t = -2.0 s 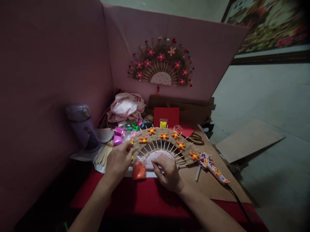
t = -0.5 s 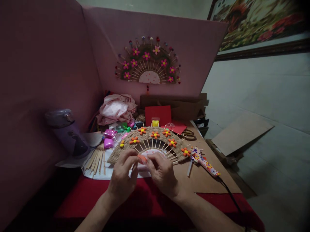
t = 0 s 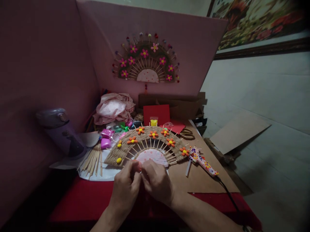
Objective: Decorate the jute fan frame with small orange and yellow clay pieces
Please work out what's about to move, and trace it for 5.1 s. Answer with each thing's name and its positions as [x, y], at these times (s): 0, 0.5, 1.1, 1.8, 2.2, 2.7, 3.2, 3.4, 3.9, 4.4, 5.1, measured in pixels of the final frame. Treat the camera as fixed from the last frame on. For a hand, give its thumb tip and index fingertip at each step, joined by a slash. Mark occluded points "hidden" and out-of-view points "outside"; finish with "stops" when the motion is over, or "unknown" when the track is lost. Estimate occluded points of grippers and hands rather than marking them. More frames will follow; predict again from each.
small plastic bag of orange clay: [139, 168] [127, 163] [135, 153] [136, 154] [135, 155] [135, 165] [135, 164] [134, 164] [133, 163] [132, 166] [133, 168]
left hand: [138, 170]/[141, 165] [136, 169]/[138, 162] [140, 150]/[138, 152] [141, 149]/[139, 151] [138, 149]/[137, 153] [139, 160]/[134, 164] [141, 165]/[134, 162] [138, 166]/[132, 164] [139, 165]/[133, 163] [133, 155]/[137, 165] [137, 164]/[135, 164]
right hand: [142, 171]/[140, 171] [141, 171]/[134, 169] [143, 160]/[139, 151] [142, 159]/[139, 153] [142, 160]/[142, 158] [143, 168]/[142, 172] [144, 167]/[140, 168] [140, 172]/[137, 165] [145, 165]/[138, 161] [140, 169]/[138, 165] [142, 168]/[136, 165]

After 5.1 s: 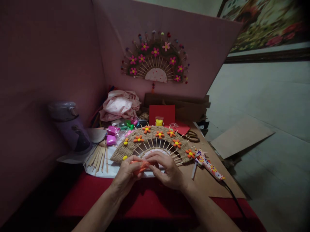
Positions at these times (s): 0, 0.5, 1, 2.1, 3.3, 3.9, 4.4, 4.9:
small plastic bag of orange clay: [141, 166] [144, 164] [142, 165] [143, 166] [138, 165] [136, 163] [142, 165] [145, 169]
lump of orange clay: hidden hidden hidden hidden [165, 151] [161, 158] [163, 155] [160, 159]
left hand: [146, 163]/[143, 163] [152, 168]/[146, 164] [148, 167]/[144, 166] [149, 163]/[144, 165] [146, 161]/[140, 162] [143, 159]/[137, 160] [148, 163]/[140, 159] [144, 159]/[144, 161]
right hand: [151, 167]/[146, 164] [153, 159]/[152, 161] [150, 166]/[147, 163] [150, 169]/[151, 165] [163, 152]/[161, 150] [151, 162]/[153, 158] [155, 153]/[158, 159] [153, 158]/[153, 160]

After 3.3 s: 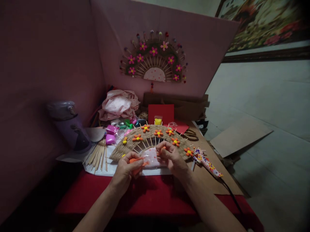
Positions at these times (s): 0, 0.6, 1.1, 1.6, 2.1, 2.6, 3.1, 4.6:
small plastic bag of orange clay: [137, 163] [135, 161] [141, 163] [144, 167] [143, 169] [145, 173] [144, 169] [146, 165]
lump of orange clay: [163, 149] [160, 155] [162, 153] [159, 157] [157, 158] [158, 160] [159, 156] [161, 155]
left hand: [144, 159]/[138, 160] [142, 157]/[136, 158] [146, 161]/[139, 157] [143, 157]/[142, 159] [145, 160]/[144, 160] [145, 163]/[146, 163] [143, 159]/[143, 160] [146, 160]/[146, 157]
right hand: [161, 149]/[160, 148] [149, 160]/[152, 156] [153, 151]/[156, 157] [151, 156]/[151, 158] [147, 160]/[149, 162] [147, 162]/[149, 165] [149, 159]/[151, 161] [152, 154]/[152, 159]

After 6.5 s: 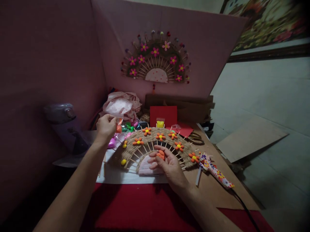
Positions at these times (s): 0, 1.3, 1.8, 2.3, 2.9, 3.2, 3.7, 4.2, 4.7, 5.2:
lump of orange clay: [160, 155] [150, 160] [148, 158] [149, 157] [146, 149] [150, 142] [148, 150] [152, 150] [151, 152] [144, 144]
left hand: [117, 118]/[117, 119] [157, 164]/[156, 160] unknown
right hand: [155, 155]/[155, 148] [156, 166]/[154, 157] [156, 162]/[156, 154] [157, 162]/[152, 159] [155, 150]/[155, 152] [153, 145]/[152, 142] [152, 152]/[151, 153] [153, 153]/[152, 151] [153, 154]/[152, 152] [165, 142]/[162, 146]

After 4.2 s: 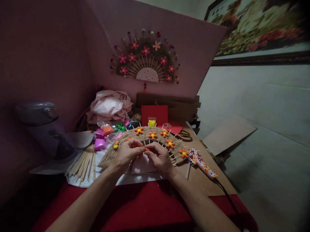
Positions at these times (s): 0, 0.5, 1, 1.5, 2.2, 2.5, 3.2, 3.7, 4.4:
lump of orange clay: [144, 150] [144, 152] [136, 144] hidden hidden hidden hidden [141, 147] hidden
small orange clay petal: hidden hidden [154, 144] [149, 149] [147, 150] [150, 148] [151, 148] [151, 148] [147, 152]
left hand: [146, 148]/[142, 149] [145, 152]/[144, 152] [139, 138]/[139, 140] [145, 144]/[143, 152] [149, 149]/[145, 153] [143, 148]/[142, 148] [142, 143]/[144, 148] [142, 144]/[144, 145] [148, 147]/[143, 155]
right hand: [145, 152]/[144, 150] [146, 153]/[145, 152] [158, 141]/[154, 144] [149, 148]/[149, 148] [146, 152]/[145, 151] [150, 149]/[149, 147] [151, 145]/[148, 148] [154, 142]/[148, 145] [144, 155]/[146, 154]

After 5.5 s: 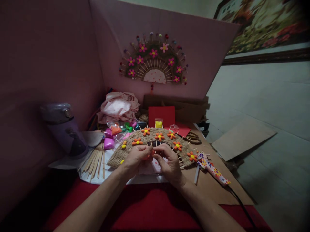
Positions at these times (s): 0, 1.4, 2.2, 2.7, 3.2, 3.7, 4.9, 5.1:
small orange clay petal: [153, 153] [155, 150] [135, 149] hidden hidden hidden hidden hidden
left hand: [153, 146]/[151, 155] [155, 148]/[151, 152] [136, 151]/[136, 150] [137, 146]/[136, 150] [139, 147]/[138, 150] [139, 146]/[137, 150] [138, 146]/[134, 147] [137, 151]/[139, 145]
right hand: [154, 154]/[152, 152] [155, 151]/[154, 150] [156, 152]/[154, 150] [149, 159]/[146, 160] stops

